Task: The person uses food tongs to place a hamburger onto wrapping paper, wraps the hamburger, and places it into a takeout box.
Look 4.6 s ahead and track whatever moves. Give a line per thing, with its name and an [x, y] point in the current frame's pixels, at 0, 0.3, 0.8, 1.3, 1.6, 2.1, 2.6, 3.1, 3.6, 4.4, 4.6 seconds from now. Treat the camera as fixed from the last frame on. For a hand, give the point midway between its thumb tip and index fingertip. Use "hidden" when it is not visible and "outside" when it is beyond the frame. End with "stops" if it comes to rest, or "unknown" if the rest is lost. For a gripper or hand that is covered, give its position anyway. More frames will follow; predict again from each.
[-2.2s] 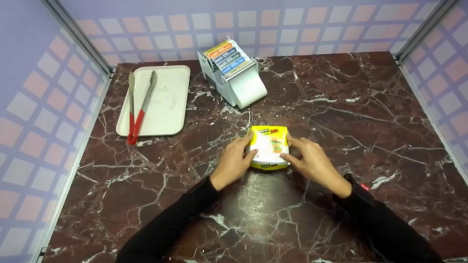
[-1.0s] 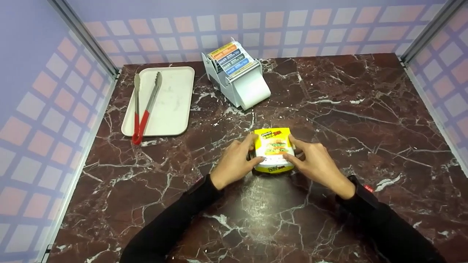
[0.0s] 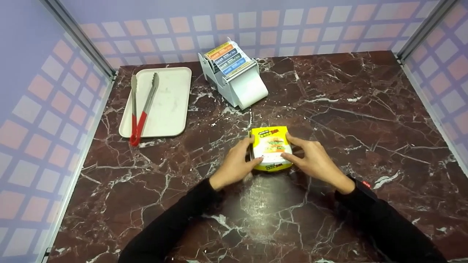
yellow and white burger takeout box: [271, 148] [271, 149] [271, 149] [272, 148] [268, 146] [266, 146] [271, 140] [270, 136] [264, 133] stops
left hand: [256, 145] [254, 145] [255, 144] [258, 142] [254, 150] [248, 145] [256, 138] [257, 135] [251, 123] [254, 124] [250, 122]
right hand: [281, 142] [281, 142] [282, 142] [282, 142] [280, 144] [277, 149] [280, 136] [275, 126] [269, 121] stops

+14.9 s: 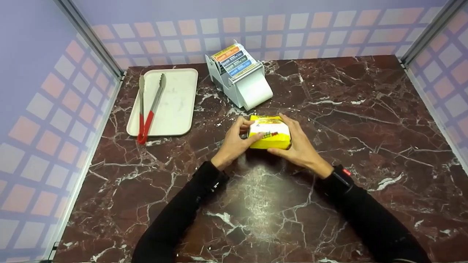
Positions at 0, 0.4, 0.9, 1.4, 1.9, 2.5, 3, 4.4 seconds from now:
right hand: [272, 130] [278, 129] [278, 129] [276, 127] [284, 114] [283, 115] [280, 118] [278, 122]

